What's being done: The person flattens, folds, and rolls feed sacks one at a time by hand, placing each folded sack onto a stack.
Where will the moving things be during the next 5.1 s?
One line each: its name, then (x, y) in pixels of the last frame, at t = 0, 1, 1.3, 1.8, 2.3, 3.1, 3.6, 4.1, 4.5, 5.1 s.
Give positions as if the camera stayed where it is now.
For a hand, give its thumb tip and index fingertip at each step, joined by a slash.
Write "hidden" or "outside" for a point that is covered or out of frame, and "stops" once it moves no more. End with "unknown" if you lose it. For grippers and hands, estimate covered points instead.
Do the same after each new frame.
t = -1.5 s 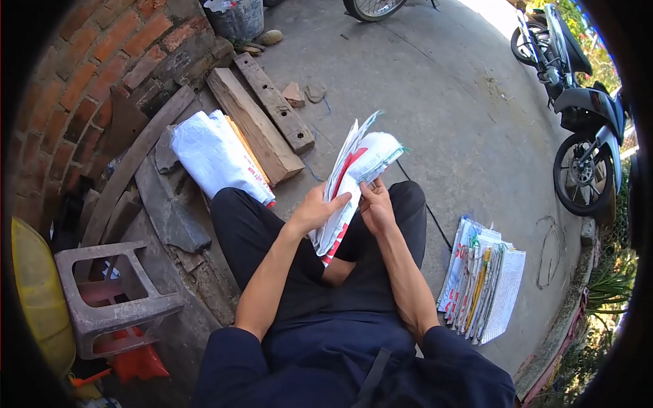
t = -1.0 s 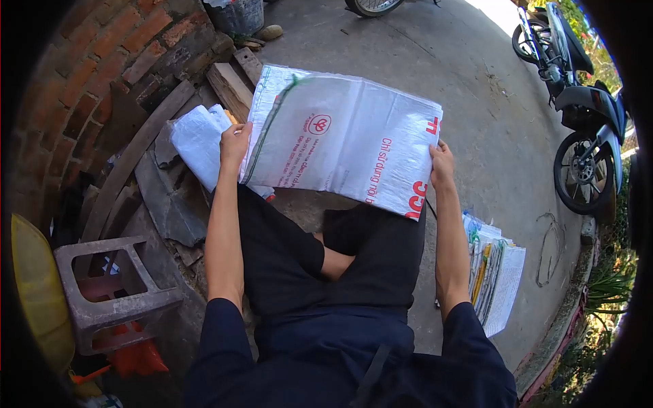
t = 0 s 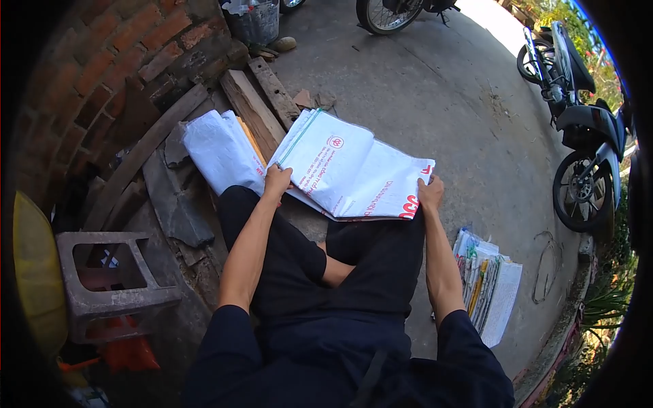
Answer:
white feed sack with red print: (350, 170) (406, 180) (424, 190) (413, 197) (352, 179) (364, 196) (300, 209) (308, 224) (318, 221) (312, 210)
left hand: (291, 168)/(285, 166) (317, 185)/(289, 201) (334, 173)/(329, 172) (378, 160)/(373, 150) (365, 253)/(369, 220) (284, 259)/(298, 254) (145, 268)/(154, 259) (342, 160)/(332, 133) (346, 130)/(337, 132) (202, 103)/(198, 105)
right hand: (420, 179)/(432, 175) (535, 206)/(531, 196) (536, 272)/(535, 260) (424, 291)/(431, 276) (324, 290)/(316, 273) (418, 217)/(428, 210) (394, 265)/(381, 236) (360, 304)/(343, 270) (375, 317)/(375, 312) (409, 323)/(410, 325)

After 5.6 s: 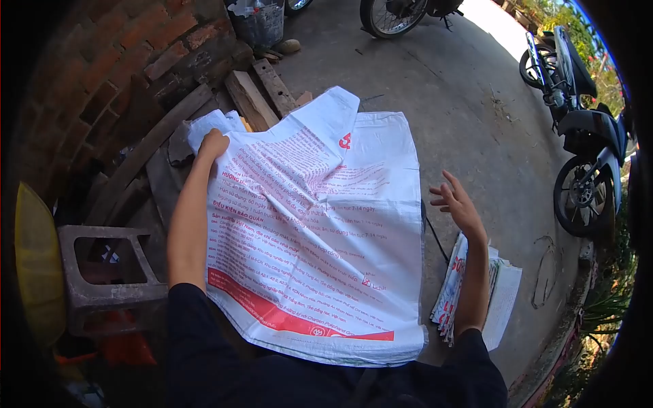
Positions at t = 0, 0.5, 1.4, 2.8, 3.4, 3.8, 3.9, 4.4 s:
white feed sack with red print: (316, 219) (317, 209) (339, 208) (305, 211) (293, 193) (291, 200) (298, 199) (315, 223)
left hand: (224, 137)/(217, 133) (214, 109)/(213, 112) (241, 167)/(224, 165) (178, 236)/(179, 238) (166, 215)/(163, 199) (139, 219)/(131, 212) (139, 219)/(131, 214) (152, 206)/(154, 204)
right hand: (436, 189)/(442, 177) (424, 135)/(433, 116) (442, 189)/(459, 190) (451, 324)/(462, 251) (469, 326)/(483, 253) (456, 348)/(450, 285) (453, 356)/(441, 306) (409, 374)/(382, 362)

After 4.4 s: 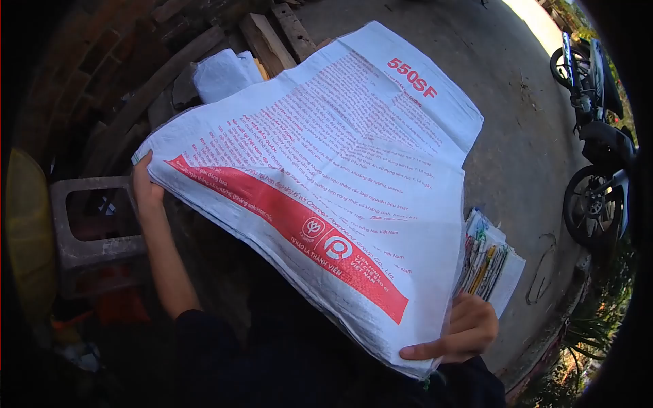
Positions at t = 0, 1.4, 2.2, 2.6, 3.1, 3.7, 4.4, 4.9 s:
white feed sack with red print: (342, 173) (383, 190) (387, 184) (375, 195) (388, 187) (381, 202) (408, 130) (385, 125)
left hand: (150, 150)/(153, 147) (365, 362)/(405, 330) (349, 306)/(343, 275) (323, 338)/(339, 332) (247, 308)/(238, 291) (244, 371)/(270, 354) (335, 288)/(351, 277) (372, 224)/(383, 217)
right hand: (439, 365)/(413, 350) (393, 342)/(379, 325) (379, 272)/(388, 266) (430, 115)/(453, 111) (456, 159)/(468, 146) (454, 145)/(447, 148) (483, 77)/(486, 71) (424, 188)/(412, 167)

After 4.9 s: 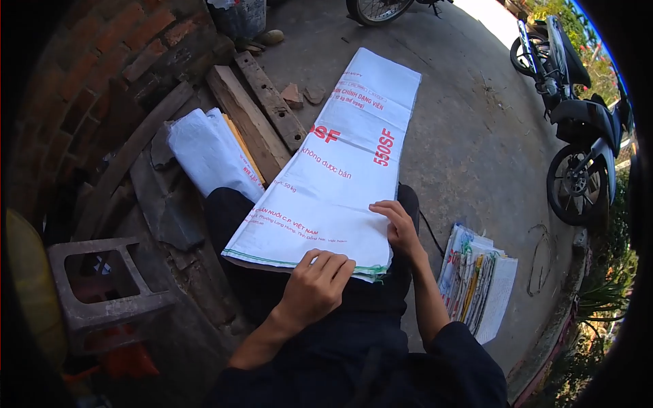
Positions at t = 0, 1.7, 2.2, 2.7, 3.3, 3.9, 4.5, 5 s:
white feed sack with red print: (342, 173) (388, 226) (353, 246) (371, 198) (367, 161) (359, 157) (362, 159) (368, 158)
left hand: (339, 271)/(347, 263) (278, 278)/(232, 248) (227, 348)/(214, 311) (259, 231)/(256, 230) (317, 133)/(318, 127) (303, 183)/(302, 190) (305, 180)/(298, 168) (318, 181)/(316, 175)
right hand: (392, 223)/(376, 206) (531, 288)/(540, 269) (465, 274)/(446, 261) (447, 206)/(434, 203) (424, 130)/(421, 130) (407, 188)/(409, 180) (418, 192)/(428, 188) (420, 208)/(428, 195)

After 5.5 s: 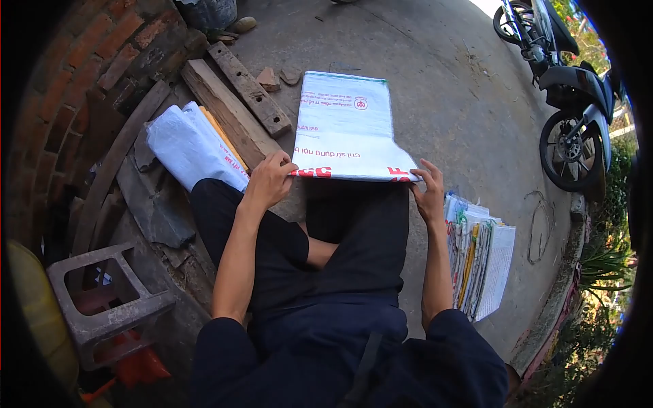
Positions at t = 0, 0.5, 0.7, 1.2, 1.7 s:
white feed sack with red print: (347, 133) (341, 134) (340, 133) (342, 129) (367, 210)
left hand: (290, 176)/(293, 168) (278, 147)/(278, 149) (278, 144)/(277, 146) (289, 149)/(285, 155) (293, 244)/(293, 237)
right hand: (413, 184)/(415, 171) (387, 177)/(395, 162) (383, 167)/(394, 156) (394, 140)/(395, 142) (438, 259)/(431, 257)

